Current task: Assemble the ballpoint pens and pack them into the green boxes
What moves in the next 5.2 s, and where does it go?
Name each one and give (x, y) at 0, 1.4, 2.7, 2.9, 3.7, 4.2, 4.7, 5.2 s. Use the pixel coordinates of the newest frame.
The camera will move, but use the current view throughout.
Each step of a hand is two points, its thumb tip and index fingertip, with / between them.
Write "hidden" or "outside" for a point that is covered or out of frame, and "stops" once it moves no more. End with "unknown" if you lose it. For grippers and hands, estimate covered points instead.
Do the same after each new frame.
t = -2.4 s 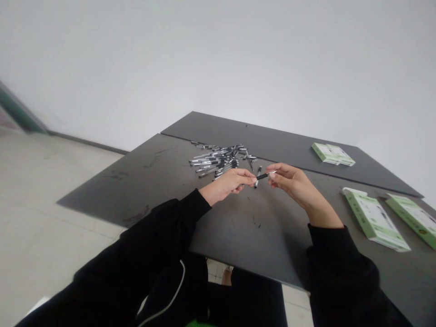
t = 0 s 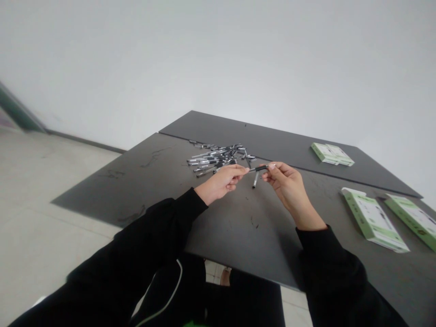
left hand: (250, 168)/(245, 174) (253, 170)/(250, 178) (253, 169)/(255, 181) (254, 173)/(251, 177) (250, 174)/(252, 180) (248, 175)/(251, 182) stops
right hand: (268, 165)/(266, 168) (266, 166)/(264, 169) (267, 167)/(266, 168) (266, 168)/(265, 169) (274, 167)/(275, 170) (263, 185)/(266, 185) (262, 175)/(260, 177) (272, 160)/(270, 163)

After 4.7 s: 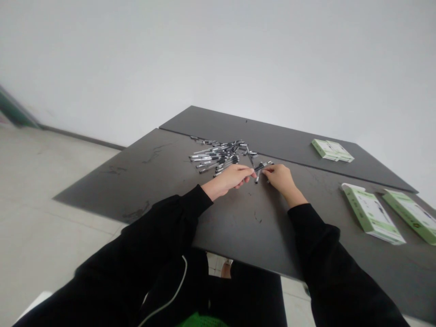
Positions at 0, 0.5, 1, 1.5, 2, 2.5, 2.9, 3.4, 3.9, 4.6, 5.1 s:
clear pen with black grip: (253, 172) (254, 172) (255, 173) (254, 171) (255, 171) (254, 170) (254, 172) (251, 173) (255, 171) (260, 169) (238, 148)
small silver pen tip: hidden (274, 161) (274, 161) (273, 161) (270, 164) (268, 163) (268, 165) (271, 163) (273, 163) (277, 163) (249, 137)
left hand: (253, 171)/(256, 180) (253, 171)/(256, 179) (255, 172)/(258, 181) (255, 170)/(258, 179) (255, 171)/(258, 180) (253, 168)/(254, 174) (254, 168)/(251, 174) (256, 165)/(253, 171) (252, 165)/(253, 176) (258, 168)/(258, 178) (235, 150)/(238, 158)
right hand: (264, 172)/(262, 173) (275, 156)/(273, 159) (277, 155)/(275, 159) (276, 157)/(275, 160) (272, 160)/(270, 164) (270, 159)/(266, 162) (269, 159)/(264, 164) (271, 159)/(267, 165) (275, 157)/(272, 164) (278, 157)/(273, 165) (265, 154)/(259, 153)

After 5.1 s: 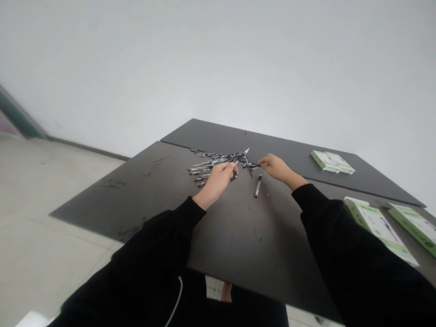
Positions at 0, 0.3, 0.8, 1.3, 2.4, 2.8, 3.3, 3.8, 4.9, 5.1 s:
clear pen with black grip: (236, 162) (238, 163) (242, 167) (244, 168) (267, 187) (271, 188) (286, 187) (326, 202) (331, 207) (331, 207)
clear pen with black grip: hidden hidden (291, 186) (291, 186) (291, 186) (291, 186) (291, 186) (291, 186) (237, 176) (237, 173)
clear pen cap with black clip: (254, 165) (253, 166) (261, 166) (268, 171) (282, 181) (283, 181) (295, 180) (321, 191) (324, 196) (324, 196)
small silver pen tip: (247, 151) (248, 153) (253, 158) (253, 160) (276, 181) hidden hidden hidden hidden hidden
left hand: (233, 163)/(236, 172) (234, 164)/(238, 173) (238, 168)/(241, 177) (237, 168)/(240, 178) (257, 185)/(258, 195) (256, 187)/(256, 197) (265, 187)/(264, 201) (259, 197)/(260, 210) (242, 167)/(246, 176) (237, 163)/(241, 174)
right hand: (264, 166)/(258, 165) (259, 170)/(255, 171) (271, 159)/(264, 159) (272, 172)/(270, 172) (282, 177)/(279, 178) (276, 183)/(275, 182) (276, 184)/(268, 186) (318, 197)/(321, 204) (249, 177)/(248, 181) (251, 170)/(254, 172)

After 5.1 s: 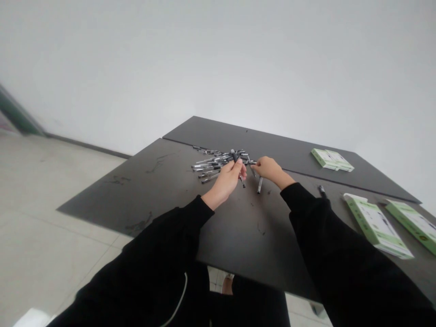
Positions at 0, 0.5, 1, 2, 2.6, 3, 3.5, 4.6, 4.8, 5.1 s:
clear pen with black grip: (239, 170) (239, 164) (235, 177) (259, 186) (251, 185) (248, 185) (254, 191) (253, 189) (261, 189) (263, 179)
thin black ink refill: (252, 168) (257, 154) (267, 176) (303, 174) hidden hidden hidden hidden hidden hidden
small silver pen tip: hidden hidden hidden hidden hidden (271, 191) (281, 181) (274, 183) (287, 177) (288, 175)
left hand: (241, 160)/(245, 171) (250, 165)/(249, 171) (248, 168)/(245, 178) (268, 183)/(265, 195) (263, 180)/(263, 194) (259, 178)/(260, 191) (264, 187)/(261, 199) (270, 193)/(259, 193) (267, 183)/(265, 203) (262, 179)/(257, 183)
right hand: (253, 167)/(256, 169) (267, 164)/(267, 170) (286, 171)/(285, 169) (327, 159)/(304, 174) (281, 177)/(280, 169) (270, 192)/(269, 191) (282, 181)/(282, 181) (273, 184)/(272, 183) (286, 178)/(287, 179) (288, 174)/(288, 177)

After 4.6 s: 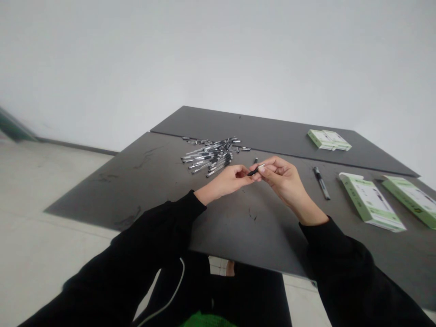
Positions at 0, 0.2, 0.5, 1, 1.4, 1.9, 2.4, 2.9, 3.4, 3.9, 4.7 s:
clear pen with black grip: (245, 176) (253, 175) (254, 165) (252, 168) (251, 174) (253, 172) (237, 155) (236, 152) (237, 155) (248, 170) (250, 172)
clear pen cap with black clip: hidden hidden hidden hidden hidden hidden hidden (250, 152) (259, 138) (276, 163) (268, 169)
small silver pen tip: (262, 167) (275, 160) (276, 158) (272, 160) (269, 161) (268, 163) (249, 144) (247, 140) (248, 143) (266, 164) hidden
left hand: (260, 178)/(250, 179) (255, 169)/(256, 189) (251, 165)/(246, 169) (243, 167)/(244, 170) (247, 169)/(248, 174) (251, 169)/(254, 178) (235, 156)/(240, 163) (232, 151)/(238, 159) (232, 153)/(237, 161) (247, 169)/(250, 177) (247, 171)/(249, 178)
right hand: (260, 168)/(260, 168) (273, 160)/(275, 162) (276, 157)/(277, 160) (270, 160)/(272, 162) (268, 160)/(268, 163) (266, 160)/(265, 164) (258, 149)/(258, 144) (251, 152)/(249, 152) (258, 142)/(257, 145) (281, 159)/(275, 162) (272, 165)/(267, 169)

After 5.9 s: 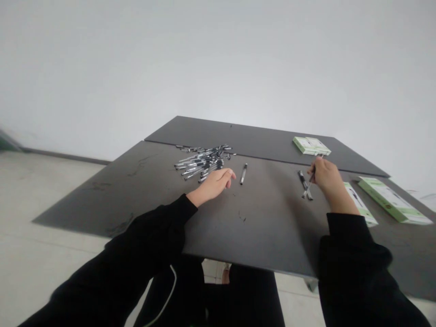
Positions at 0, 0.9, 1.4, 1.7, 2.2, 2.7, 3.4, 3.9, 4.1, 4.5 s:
clear pen barrel with black grip: (243, 174) (243, 174) (223, 171) (171, 155) (166, 159) (166, 159) (181, 160) (235, 182) (232, 183) (229, 180)
thin black ink refills: hidden hidden hidden hidden (222, 149) (218, 151) (250, 176) (252, 198) (252, 194) (250, 193)
left hand: (232, 172)/(236, 182) (222, 167)/(221, 178) (224, 159)/(230, 168) (174, 146)/(180, 155) (171, 151)/(175, 159) (172, 153)/(174, 160) (188, 159)/(188, 167) (241, 180)/(241, 189) (238, 184)/(238, 190) (235, 182)/(236, 188)
right hand: (314, 155)/(305, 167) (243, 169)/(253, 176) (222, 166)/(225, 176) (220, 145)/(219, 147) (226, 146)/(223, 146) (222, 147)/(220, 151) (260, 169)/(257, 173) (265, 185)/(259, 188) (267, 186)/(262, 189) (267, 188)/(265, 191)

